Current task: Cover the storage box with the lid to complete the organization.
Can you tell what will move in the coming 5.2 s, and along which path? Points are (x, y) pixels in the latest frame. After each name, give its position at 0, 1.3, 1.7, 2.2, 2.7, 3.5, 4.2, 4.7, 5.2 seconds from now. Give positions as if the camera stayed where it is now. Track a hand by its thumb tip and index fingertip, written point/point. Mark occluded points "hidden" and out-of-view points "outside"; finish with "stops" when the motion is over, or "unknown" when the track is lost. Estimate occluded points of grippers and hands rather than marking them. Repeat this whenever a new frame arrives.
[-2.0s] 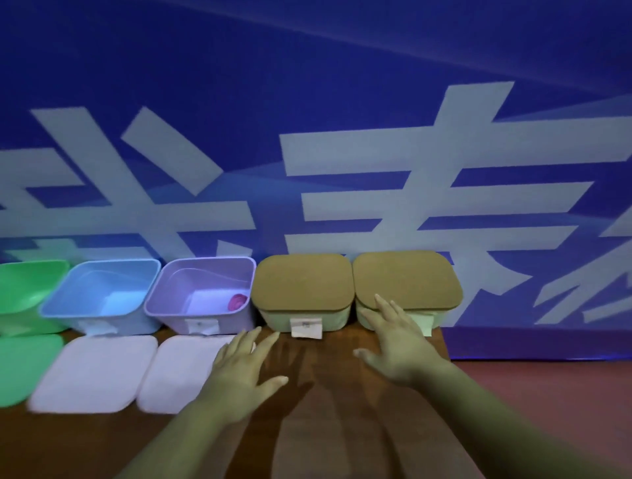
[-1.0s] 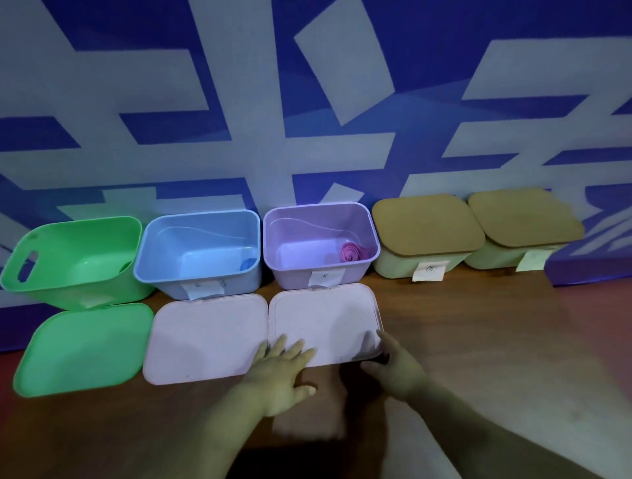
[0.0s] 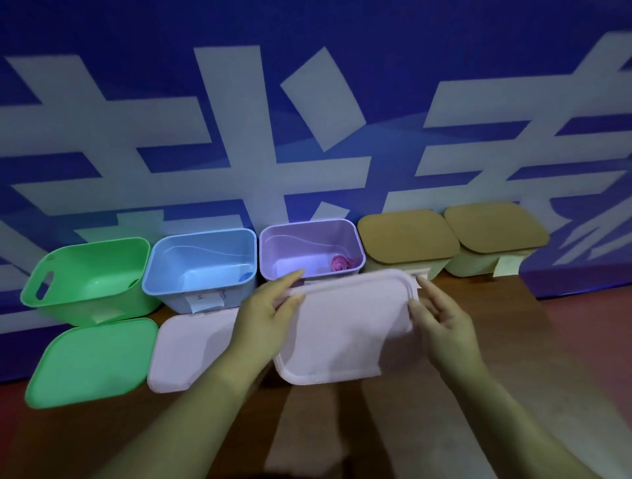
pale pink plastic lid: (346, 327) (337, 253) (300, 257) (312, 247) stops
pale pink plastic lid: (200, 349) (200, 349) (200, 349) (200, 349) (200, 349) (200, 349) (200, 349) (218, 349) (250, 335)
left hand: (299, 294)/(303, 269) (328, 306)/(306, 249) (285, 288)/(272, 249) (301, 275)/(290, 239) (299, 275)/(289, 240) (300, 276)/(288, 242) (225, 358)/(211, 332) (211, 389)/(211, 344) (211, 336)/(219, 309)
right hand: (414, 302)/(419, 276) (389, 292)/(388, 233) (327, 284)/(332, 245) (336, 266)/(341, 239) (337, 270)/(343, 247) (336, 267)/(343, 240) (280, 333)/(282, 311) (262, 347)/(263, 331) (295, 310)/(295, 292)

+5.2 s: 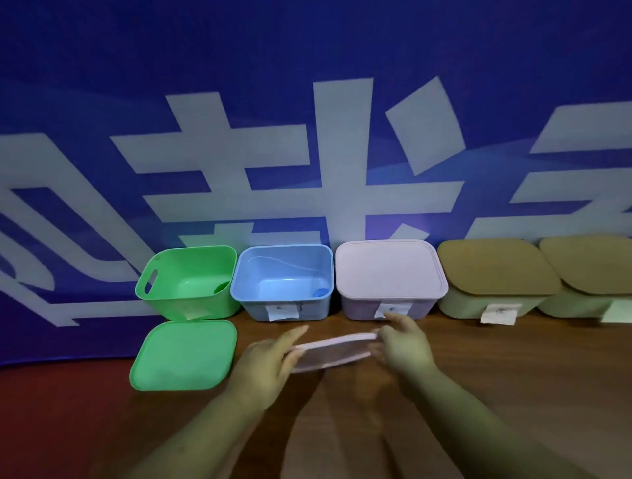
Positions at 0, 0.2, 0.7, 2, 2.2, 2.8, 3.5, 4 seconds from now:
pale pink plastic lid: (331, 353) (349, 363) (377, 319) (260, 272) (271, 273) (284, 273) (285, 273) (290, 277)
left hand: (302, 349)/(307, 324) (316, 322)/(320, 302) (338, 331)/(314, 274) (233, 306)/(236, 259) (246, 300)/(247, 260) (264, 297)/(262, 260) (266, 292)/(264, 260) (236, 290)/(230, 269)
right hand: (379, 333)/(379, 315) (410, 322)/(408, 293) (481, 282)/(475, 262) (267, 308)/(287, 256) (278, 303)/(296, 258) (293, 298)/(307, 257) (294, 285)/(311, 258) (281, 291)/(289, 275)

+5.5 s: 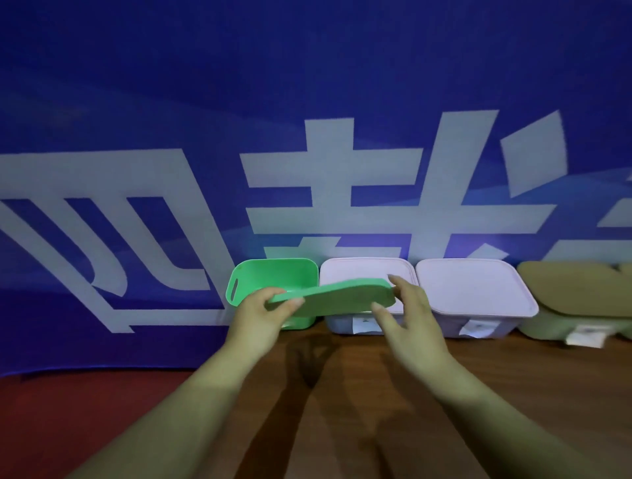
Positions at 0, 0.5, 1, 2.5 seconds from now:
green plastic lid: (331, 297) (394, 301) (358, 278) (274, 279)
left hand: (299, 300)/(290, 294) (338, 281)/(308, 253) (354, 338)/(337, 276) (257, 303)/(261, 273)
right hand: (376, 305)/(388, 277) (476, 264)/(482, 251) (435, 261)/(433, 233) (283, 302)/(297, 272)

